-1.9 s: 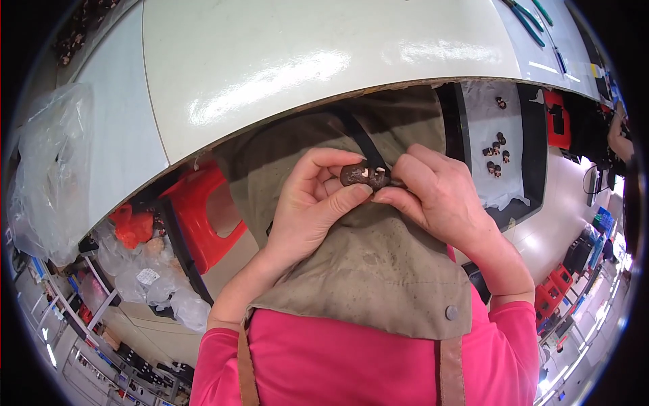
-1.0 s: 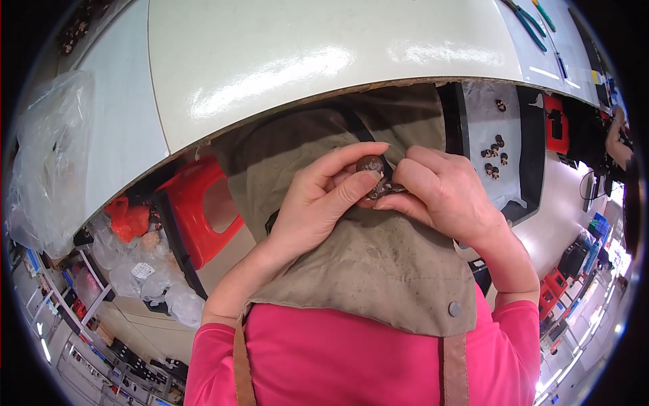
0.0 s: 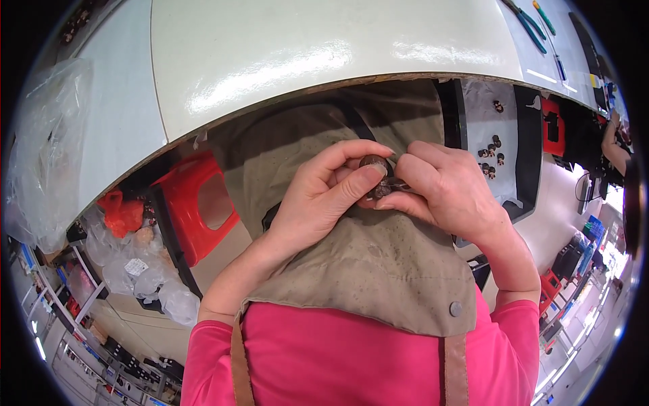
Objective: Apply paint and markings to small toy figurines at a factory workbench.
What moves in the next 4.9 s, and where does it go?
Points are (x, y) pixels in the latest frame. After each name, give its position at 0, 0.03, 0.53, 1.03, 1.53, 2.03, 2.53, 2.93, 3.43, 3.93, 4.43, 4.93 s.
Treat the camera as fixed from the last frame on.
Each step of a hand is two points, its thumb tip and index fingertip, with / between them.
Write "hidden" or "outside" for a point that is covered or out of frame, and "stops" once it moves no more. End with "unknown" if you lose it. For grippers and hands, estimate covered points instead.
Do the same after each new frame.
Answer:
small brown toy figurine: (378, 177) (378, 176) (379, 179) (381, 180) (382, 181) (382, 178) (381, 175) (381, 176) (377, 174) (385, 171) (392, 167) (392, 169)
thin dark metal craft knife: (402, 185) (402, 185) (399, 189) (401, 188) (402, 187) (401, 188) (405, 185) (404, 181) (404, 178) (410, 175) stops
left hand: (375, 168)/(385, 149) (375, 168)/(385, 149) (368, 159)/(384, 156) (367, 157)/(382, 154) (370, 162)/(384, 157) (373, 169)/(384, 152) (371, 173)/(380, 150) (372, 174)/(377, 152) (372, 176)/(375, 152) (377, 179)/(379, 155) (385, 181)/(381, 152) (383, 179)/(377, 153)
right hand: (385, 203)/(417, 182) (385, 201)/(418, 181) (382, 206)/(415, 181) (383, 209)/(412, 182) (383, 208)/(413, 179) (385, 210)/(416, 182) (384, 210)/(416, 181) (384, 208)/(415, 178) (387, 199)/(418, 175) (394, 191)/(426, 176) (403, 184)/(434, 171) (405, 186)/(436, 175)

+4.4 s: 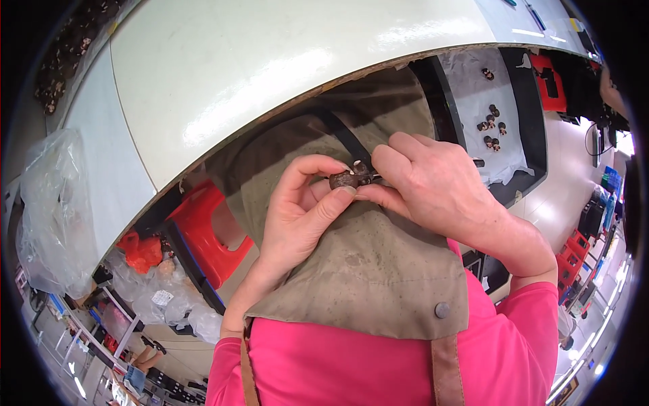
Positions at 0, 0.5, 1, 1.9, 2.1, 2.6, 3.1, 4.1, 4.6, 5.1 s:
small brown toy figurine: (352, 178) (352, 179) (351, 180) (349, 181) (346, 181) (344, 182) (346, 189) (348, 193) (345, 194) (343, 192)
thin dark metal craft knife: (379, 178) (378, 180) (381, 180) (380, 182) (383, 181) (378, 184) (373, 195) (374, 200) (371, 196) (370, 196)
right hand: (369, 191)/(400, 171) (371, 193)/(403, 174) (369, 194)/(400, 175) (366, 201)/(402, 176) (365, 198)/(402, 173) (364, 203)/(397, 174) (368, 212)/(399, 181) (368, 218)/(394, 188) (362, 218)/(389, 187) (360, 217)/(388, 186)

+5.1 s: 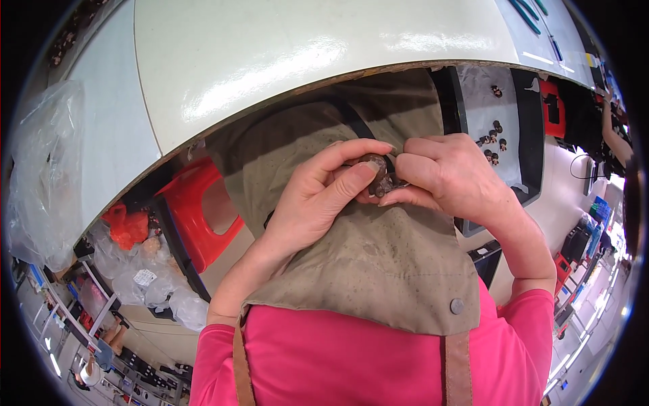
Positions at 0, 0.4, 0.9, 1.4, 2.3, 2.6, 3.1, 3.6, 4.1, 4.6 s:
small brown toy figurine: (378, 176) (377, 174) (375, 174) (372, 175) (373, 176) (373, 176) (372, 172) (375, 168) (372, 169) (368, 164)
right hand: (389, 204)/(420, 176) (389, 203)/(418, 176) (386, 198)/(417, 175) (384, 200)/(413, 174) (382, 204)/(412, 169) (381, 206)/(411, 172) (382, 199)/(414, 172) (386, 193)/(419, 169) stops

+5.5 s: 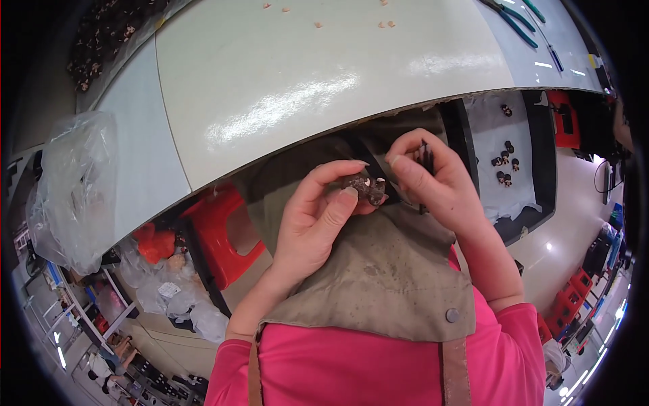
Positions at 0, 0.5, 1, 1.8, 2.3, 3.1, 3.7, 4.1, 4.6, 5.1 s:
small brown toy figurine: (365, 188) (369, 183) (367, 187) (373, 192) (375, 193) (379, 197) (384, 201) stops
thin dark metal craft knife: (425, 167) (426, 170) (412, 187) (398, 189) (394, 190) (401, 192) (408, 190) (406, 192) stops
left hand: (350, 193)/(359, 166) (354, 189)/(362, 160) (352, 189)/(364, 160) (372, 217)/(369, 187) (378, 220)/(371, 193) (381, 224)/(378, 196) (383, 227)/(382, 196) (382, 227)/(381, 198) (384, 229)/(383, 201) (383, 232)/(383, 205)
right hand: (391, 165)/(392, 161) (395, 176)/(391, 166) (412, 187)/(409, 183) (392, 196)/(404, 189) (393, 194)/(403, 190) (400, 199)/(420, 191) (404, 199)/(427, 187) (405, 203)/(426, 190) (407, 203)/(427, 191) (408, 206)/(429, 194)

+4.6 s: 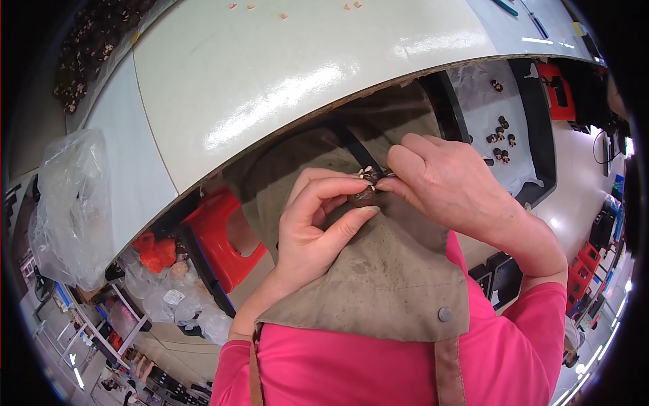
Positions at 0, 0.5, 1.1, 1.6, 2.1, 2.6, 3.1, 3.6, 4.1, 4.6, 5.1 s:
left hand: (368, 214)/(362, 184) (367, 217)/(362, 188) (370, 219)/(367, 192) (370, 221)/(368, 194) (371, 221)/(369, 196) (370, 220)/(366, 196) (368, 223)/(361, 195) (367, 222)/(357, 195) unknown

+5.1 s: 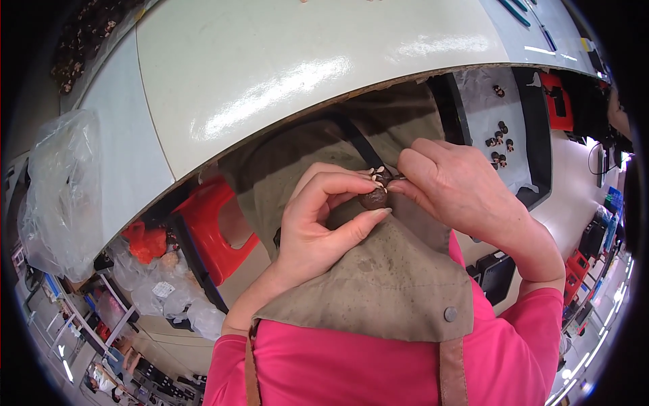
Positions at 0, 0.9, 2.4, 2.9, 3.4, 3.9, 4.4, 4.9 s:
small brown toy figurine: (376, 189) (366, 176) (359, 161) (338, 161) (347, 173) (351, 176) (356, 179) (356, 181)
thin dark metal craft knife: (400, 178) (429, 148) (403, 152) (421, 170) (387, 173) (378, 178) (379, 182) (379, 184)
left hand: (379, 217)/(371, 185) (364, 202)/(356, 166) (353, 175)/(346, 142) (311, 153)/(327, 137) (325, 162)/(341, 151) (335, 168)/(348, 152) (343, 168)/(352, 154) (341, 171)/(353, 156)
right hand: (400, 187)/(419, 171) (406, 151)/(403, 145) (394, 167)/(404, 153) (426, 180)/(423, 173) (376, 191)/(397, 167) (372, 196)/(397, 173) (376, 199)/(402, 172) (374, 202)/(402, 176)

